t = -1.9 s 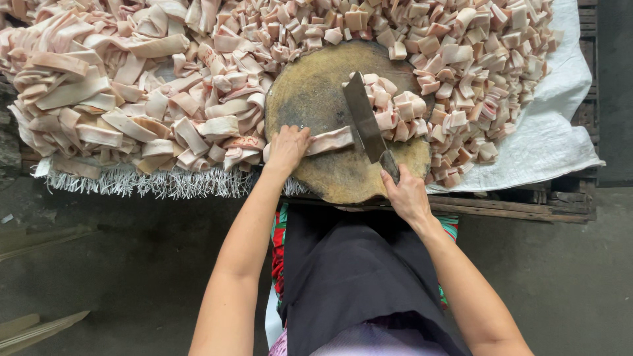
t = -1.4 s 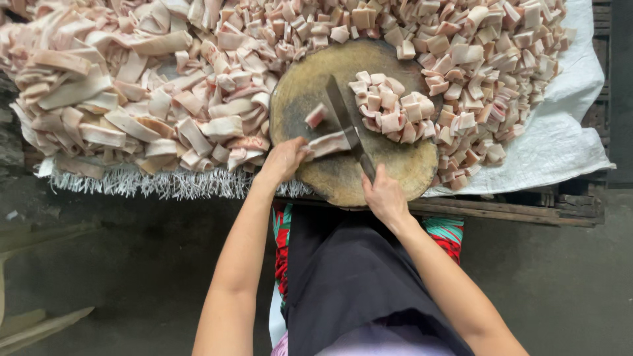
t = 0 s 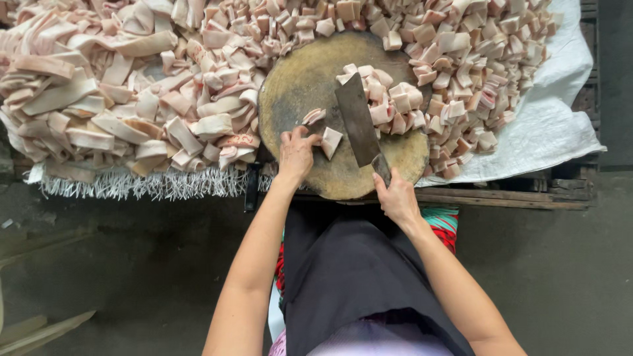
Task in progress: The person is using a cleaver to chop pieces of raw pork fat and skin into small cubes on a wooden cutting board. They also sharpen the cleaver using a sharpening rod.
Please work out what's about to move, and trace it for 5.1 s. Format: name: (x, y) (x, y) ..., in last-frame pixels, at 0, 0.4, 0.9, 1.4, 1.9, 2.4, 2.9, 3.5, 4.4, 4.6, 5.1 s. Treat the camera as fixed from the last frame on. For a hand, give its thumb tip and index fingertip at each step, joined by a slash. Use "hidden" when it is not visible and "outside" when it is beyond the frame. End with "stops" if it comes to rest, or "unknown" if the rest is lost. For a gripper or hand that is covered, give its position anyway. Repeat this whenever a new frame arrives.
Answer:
steel cleaver: (360, 129) (328, 116) (310, 143) (325, 120) (344, 96) (337, 115) (353, 88) (361, 119) (333, 145) (329, 158) (316, 139)
pork skin strip: (318, 142) (302, 145) (286, 142) (310, 138) (320, 135) (323, 135) (321, 123) (320, 126) (315, 142) stops
left hand: (309, 144)/(320, 140) (292, 149)/(288, 144) (279, 144)/(279, 139) (321, 148)/(301, 143) (312, 136)/(307, 126) (311, 135)/(310, 134) (315, 130)/(321, 104) (314, 132)/(310, 127) (314, 139)/(313, 135) (309, 144)/(306, 139) (311, 144)/(307, 141)
right hand: (375, 176)/(385, 180) (355, 177)/(365, 173) (333, 184)/(347, 180) (354, 165)/(367, 157) (368, 160)/(380, 151) (359, 164)/(372, 162) (374, 160)/(384, 155) (378, 177)/(386, 178) (357, 190)/(370, 185) (357, 201)/(370, 195) (339, 182)/(353, 174)

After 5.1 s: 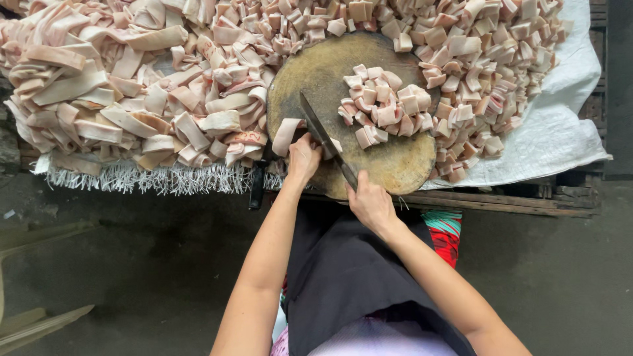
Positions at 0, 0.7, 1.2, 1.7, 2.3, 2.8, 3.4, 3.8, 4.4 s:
steel cleaver: (325, 139) (377, 105) (372, 129) (358, 77) (356, 70) (347, 81) (337, 113) (339, 149) (371, 127)
curved pork skin strip: (285, 134) (281, 124) (319, 123) (327, 138) (330, 140) (329, 140) (323, 145) hidden hidden
short pork skin strip: (220, 122) (220, 122) (220, 122) (220, 122) (220, 122) (220, 122) (220, 122) (207, 125) (223, 87)
left hand: (319, 145)/(315, 141) (294, 114)/(291, 105) (309, 132)/(310, 131) (316, 144)/(309, 139) (317, 143)/(313, 142) (318, 144)/(318, 141) (285, 136)/(284, 130) (219, 140)/(216, 114) (256, 94)/(249, 93)
right hand: (346, 183)/(361, 175) (386, 172)/(393, 173) (388, 177)/(401, 176) (373, 162)/(384, 154) (370, 156)/(381, 149) (366, 163)/(377, 157) (362, 175)/(374, 171) (366, 192)/(379, 190) (389, 176)/(403, 175)

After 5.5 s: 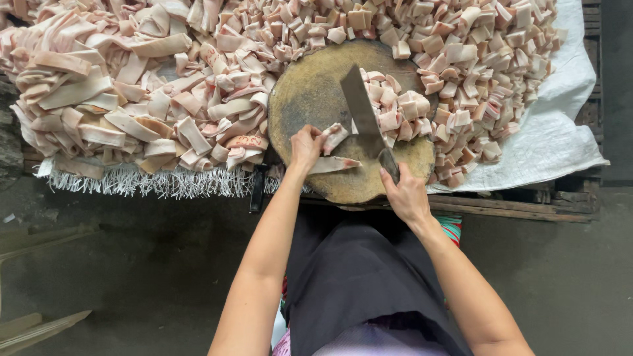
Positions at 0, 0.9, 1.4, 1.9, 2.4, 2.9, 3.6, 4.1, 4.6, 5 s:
steel cleaver: (366, 119) (352, 68) (366, 94) (337, 143) (381, 123) (352, 82) (343, 128) (334, 131) (342, 81) (336, 125)
tapered pork skin strip: (331, 164) (331, 164) (331, 164) (310, 182) (342, 132) (329, 136) (329, 144) (331, 143) (328, 145) (318, 148)
short pork skin strip: (330, 137) (330, 136) (339, 121) (339, 121) hidden hidden hidden hidden hidden hidden
left hand: (323, 136)/(317, 133) (318, 136)/(318, 129) (320, 145)/(314, 134) (304, 181)/(297, 179) (326, 139)/(321, 133) (308, 140)/(303, 133) (311, 143)/(311, 136) (317, 143)/(314, 136) (311, 144)/(308, 130) (316, 144)/(313, 137)
right hand: (382, 170)/(393, 169) (369, 150)/(381, 140) (380, 154)/(391, 151) (364, 185)/(377, 177) (396, 171)/(407, 174) (371, 153)/(385, 148) (365, 171)/(379, 166) (354, 174)/(368, 171) (361, 167)/(371, 161) (357, 171)/(366, 174)

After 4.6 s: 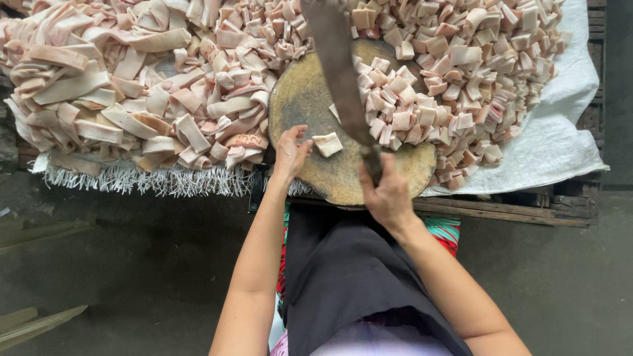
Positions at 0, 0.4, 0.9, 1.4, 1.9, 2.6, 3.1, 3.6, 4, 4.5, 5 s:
steel cleaver: (342, 81) (335, 125) (317, 144) (374, 129) (372, 130) (355, 107) (345, 119) (327, 129) (332, 126) (370, 131) (370, 126)
pink pork skin strip: hidden hidden (233, 148) (214, 122) (340, 140) (326, 149) (328, 148) (322, 146) (322, 149) hidden hidden
pale pork skin strip: hidden hidden hidden hidden (235, 149) (235, 149) (235, 149) (235, 149) (234, 147) (218, 130) (337, 139)
left hand: (310, 143)/(307, 129) (316, 144)/(313, 136) (236, 145)/(232, 130) (225, 123)/(223, 118) (320, 140)/(317, 134) (309, 152)/(306, 147) (315, 150)/(313, 147) (315, 146)/(314, 144) (233, 159)/(232, 141) (221, 137)/(221, 131) (333, 162)/(332, 132)
right hand: (360, 169)/(371, 162) (356, 172)/(366, 174) (347, 192)/(359, 186) (391, 175)/(403, 176) (387, 179)/(399, 178) (376, 162)/(389, 161) (366, 168)/(378, 168) (352, 178)/(366, 176) (360, 186)/(372, 185) (386, 178)/(400, 178) (386, 177)/(401, 177)

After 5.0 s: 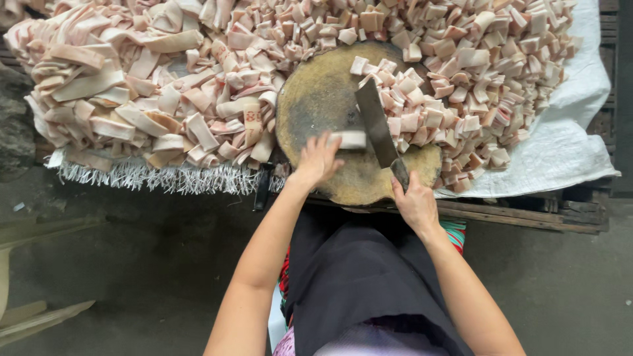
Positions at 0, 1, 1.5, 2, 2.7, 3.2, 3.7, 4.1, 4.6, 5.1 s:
steel cleaver: (379, 129) (346, 127) (337, 109) (341, 125) (383, 137) (377, 134) (348, 134) (358, 82) (354, 83) (343, 94)
pale pork skin strip: (345, 140) (341, 142) (334, 144) (328, 144) hidden hidden hidden hidden hidden hidden
red-stamped pork skin strip: (252, 119) (252, 119) (252, 119) (247, 118) (275, 102) (343, 145) (328, 151) (327, 147) stops
left hand: (341, 163)/(340, 134) (325, 146)/(323, 142) (326, 145)/(324, 142) (247, 138)/(245, 131) (281, 120)/(278, 115) (319, 155)/(313, 149) (307, 152)/(305, 150) (311, 149)/(307, 147) (315, 148)/(313, 145) (313, 147)/(315, 141)
right hand: (393, 179)/(408, 180) (363, 173)/(378, 167) (356, 171)/(369, 164) (365, 185)/(375, 178) (400, 183)/(412, 181) (393, 180)/(406, 181) (366, 177)/(379, 173) (369, 162)/(381, 159) (367, 163)/(379, 158) (363, 169)/(375, 164)

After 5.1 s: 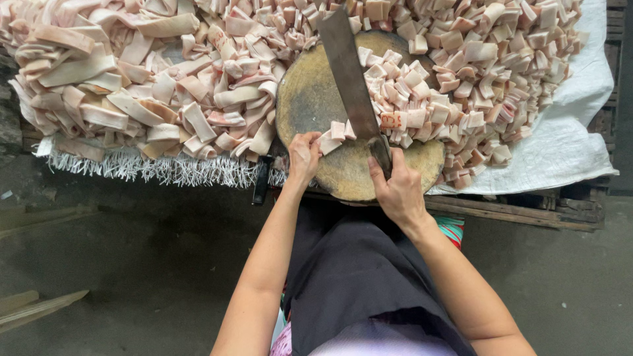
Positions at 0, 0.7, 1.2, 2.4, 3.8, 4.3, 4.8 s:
steel cleaver: (352, 87) (334, 138) (386, 132) (377, 76) (351, 126) (345, 133) (341, 129)
long pork skin strip: (262, 137) (265, 137) (260, 123) (325, 144) (322, 148) (328, 149) (327, 143)
left hand: (316, 141)/(319, 135) (256, 136)/(252, 130) (261, 133)/(257, 128) (294, 156)/(290, 150) (302, 151)/(300, 148) (310, 148)/(306, 144) (318, 145)/(313, 143)
right hand: (371, 166)/(383, 160) (362, 192)/(374, 190) (404, 179)/(418, 178) (392, 159)/(404, 155) (370, 172)/(385, 171) (366, 176)/(381, 172) (360, 174)/(374, 172)

